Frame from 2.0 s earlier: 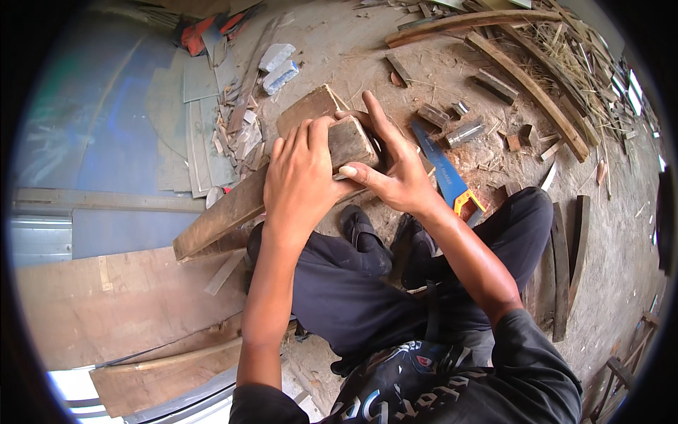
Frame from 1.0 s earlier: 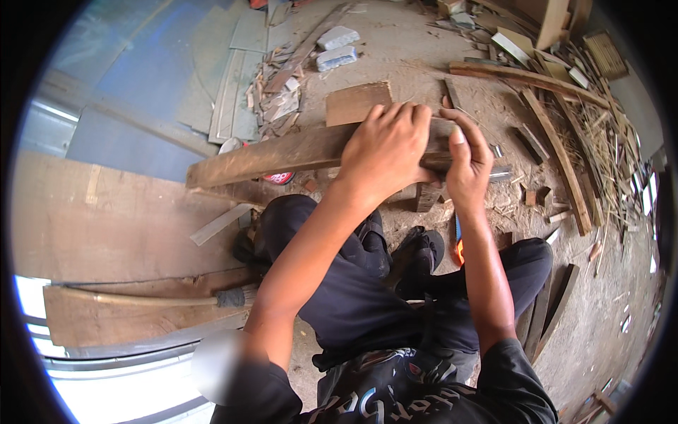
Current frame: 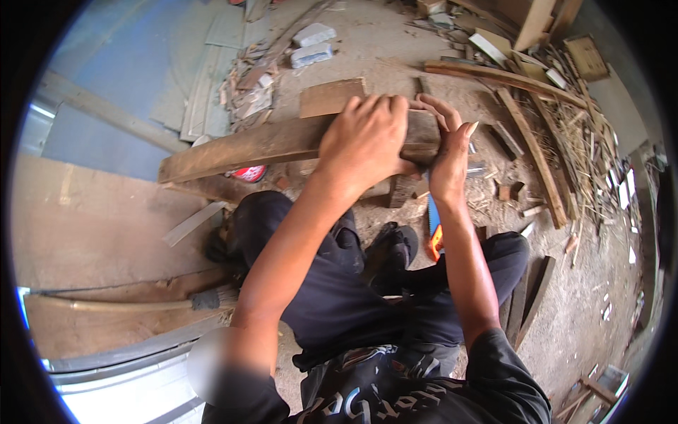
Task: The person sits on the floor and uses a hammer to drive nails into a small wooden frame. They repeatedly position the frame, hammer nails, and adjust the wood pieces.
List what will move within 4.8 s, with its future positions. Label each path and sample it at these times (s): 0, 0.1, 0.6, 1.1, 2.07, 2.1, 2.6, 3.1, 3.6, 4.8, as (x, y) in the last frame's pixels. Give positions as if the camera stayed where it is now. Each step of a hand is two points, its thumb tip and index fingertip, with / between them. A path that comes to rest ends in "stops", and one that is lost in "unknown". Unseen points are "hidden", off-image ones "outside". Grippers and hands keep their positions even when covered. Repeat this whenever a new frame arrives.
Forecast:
curved wooden frame with two legs: (302, 138) (300, 138) (295, 137) (282, 143) (291, 145) (291, 145) (292, 143) (291, 145) (294, 141) (368, 133)
left hand: (407, 170)/(395, 112) (408, 172)/(396, 110) (407, 161)/(400, 103) (414, 164)/(401, 116) (401, 170)/(391, 118) (400, 172)/(391, 120) (404, 169)/(390, 116) (409, 169)/(388, 115) (396, 169)/(388, 118) (391, 177)/(372, 123)
right hand: (476, 126)/(424, 98) (490, 118)/(432, 89) (419, 114)/(413, 107) (433, 118)/(425, 110) (433, 118)/(423, 133) (434, 119)/(424, 136) (432, 120)/(418, 123) (425, 120)/(415, 119) (438, 133)/(418, 108) (397, 179)/(405, 124)

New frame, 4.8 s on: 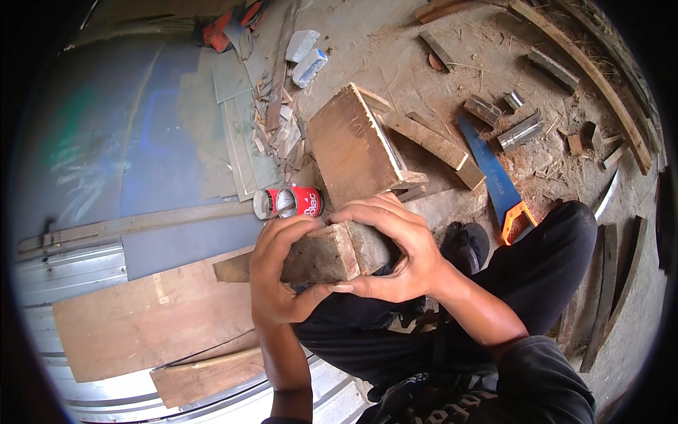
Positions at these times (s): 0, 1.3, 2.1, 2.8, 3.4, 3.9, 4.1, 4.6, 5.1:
curved wooden frame with two legs: (297, 260) (254, 257) (262, 239) (287, 200) (278, 184) (297, 179) (298, 172) (289, 192) (274, 225)
small metal nail: hidden hidden hidden hidden hidden hidden hidden (318, 281) (237, 213)
left hand: (346, 283)/(313, 224) (287, 245)/(282, 188) (310, 233)/(302, 217) (290, 294)/(288, 291) (309, 284)/(312, 281) (355, 268)/(351, 266) (356, 266)/(355, 267) (313, 282)/(315, 281) (230, 219)/(241, 206)
right hand: (346, 292)/(340, 216) (334, 198)/(341, 178) (289, 155)/(308, 119) (284, 165)/(345, 120) (302, 164)/(349, 114) (330, 144)/(368, 110) (334, 134)/(377, 107) (317, 164)/(353, 136) (309, 176)/(345, 166)

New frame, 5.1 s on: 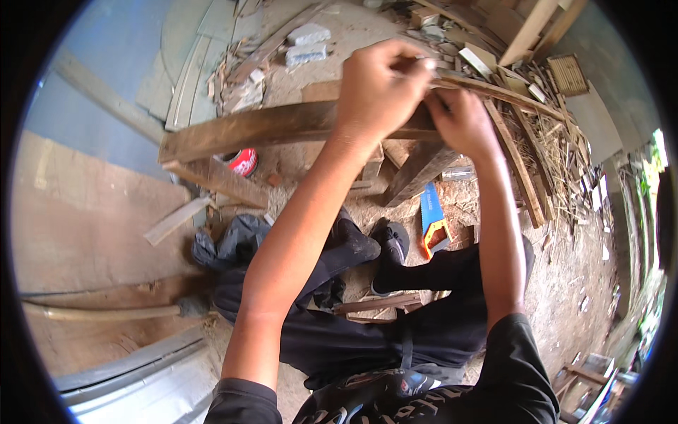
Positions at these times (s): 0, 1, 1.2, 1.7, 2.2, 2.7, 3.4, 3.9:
curved wooden frame with two legs: (302, 121) (400, 112) (399, 112) (388, 115) (347, 115) (352, 112) (355, 109) (381, 113)
small metal nail: (432, 66) (390, 75) (387, 77) (395, 83) (421, 87) hidden hidden (431, 82)
left hand: (431, 63)/(427, 65) (391, 78)/(383, 79) (390, 78)/(381, 79) (399, 75)/(392, 76) (423, 82)/(416, 83) (426, 83)/(413, 83) (428, 84)/(417, 84) (430, 74)/(423, 73)
right hand: (424, 93)/(431, 106) (419, 140)/(432, 106) (420, 139)/(432, 106) (433, 117)/(431, 108) (440, 123)/(439, 104) (422, 122)/(430, 103) (430, 118)/(433, 104) (430, 118)/(430, 107)

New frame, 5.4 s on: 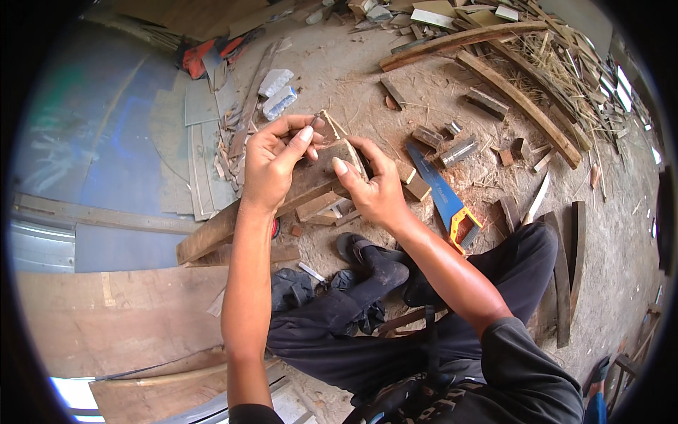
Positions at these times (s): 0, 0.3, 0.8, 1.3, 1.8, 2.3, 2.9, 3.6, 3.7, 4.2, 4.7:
curved wooden frame with two legs: (288, 189) (289, 191) (287, 190) (292, 190) (288, 192) (251, 211) (252, 210) (258, 208) stops
small metal nail: (314, 121) (317, 127) (317, 128) (311, 121) (315, 127) (328, 144) (339, 150) (335, 145) (339, 143) (320, 143) (318, 145)
left hand: (308, 129)/(318, 123) (310, 136)/(321, 130) (307, 137)/(319, 130) (310, 130)/(314, 123) (317, 135)/(320, 125) (326, 147)/(329, 140) (327, 147)/(333, 142) (328, 141)/(330, 140) (329, 141)/(331, 138) (316, 141)/(319, 139) (313, 144)/(316, 140)
right hand: (332, 166)/(341, 144) (326, 182)/(337, 146) (320, 184)/(337, 147) (321, 181)/(338, 147) (333, 185)/(345, 143) (337, 187)/(347, 140) (335, 186)/(346, 142) (483, 182)/(489, 194) (487, 214)/(494, 218) (507, 231)/(515, 231) (480, 270)/(491, 254)

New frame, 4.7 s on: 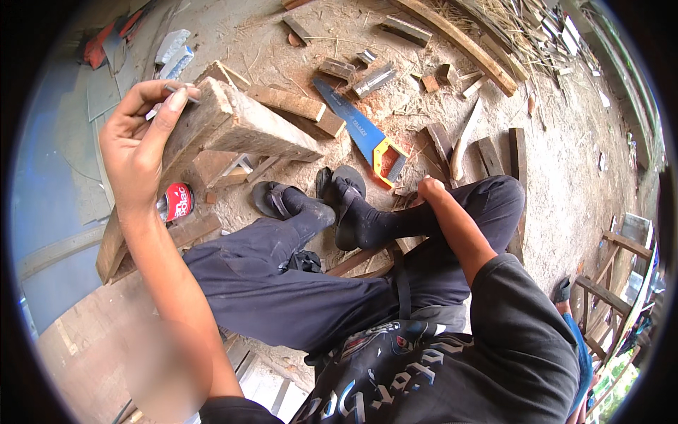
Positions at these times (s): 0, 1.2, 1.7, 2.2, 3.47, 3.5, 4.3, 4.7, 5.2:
claw hammer with wooden handle: (410, 197) (453, 75) outside (124, 28) (134, 59) (135, 60) hidden (126, 44) (139, 45)
left hand: (177, 97)/(182, 92) (213, 91)/(212, 89) (219, 91)/(219, 83) (224, 97)/(222, 87) (224, 96)/(224, 81) (223, 93)/(223, 79) (229, 90)/(225, 80) (230, 90)/(224, 76) (226, 89)/(221, 82)
right hand: (415, 202)/(424, 185) (448, 67)/(444, 70) (311, 10)/outside (204, 24)/outside (220, 63)/(180, 2) (222, 64)/(180, 5) (171, 13)/outside (190, 56)/(193, 8) (202, 48)/(210, 11)

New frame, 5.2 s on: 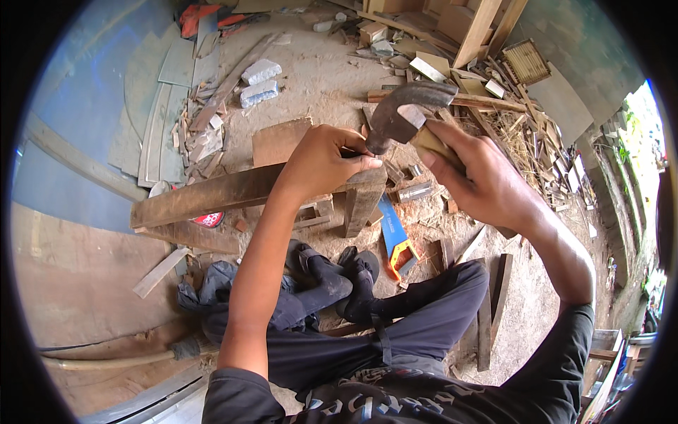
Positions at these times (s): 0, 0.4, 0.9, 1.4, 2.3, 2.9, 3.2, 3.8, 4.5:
claw hammer with wooden handle: (424, 135) (435, 118) (435, 139) (458, 160) (423, 138) (427, 116) (432, 120) (426, 143) (424, 139)
left hand: (375, 163)/(367, 154) (378, 164)/(371, 152) (383, 198)/(367, 141) (372, 193)/(345, 151) (375, 205)/(345, 150) (381, 210)/(351, 151) stops
right hand: (430, 156)/(426, 131) (433, 147)/(429, 127) (439, 168)/(438, 145) (457, 186)/(457, 163) (429, 165)/(427, 143) (432, 149)/(426, 106) (441, 144)/(429, 98) (437, 162)/(425, 139) (438, 152)/(429, 112)

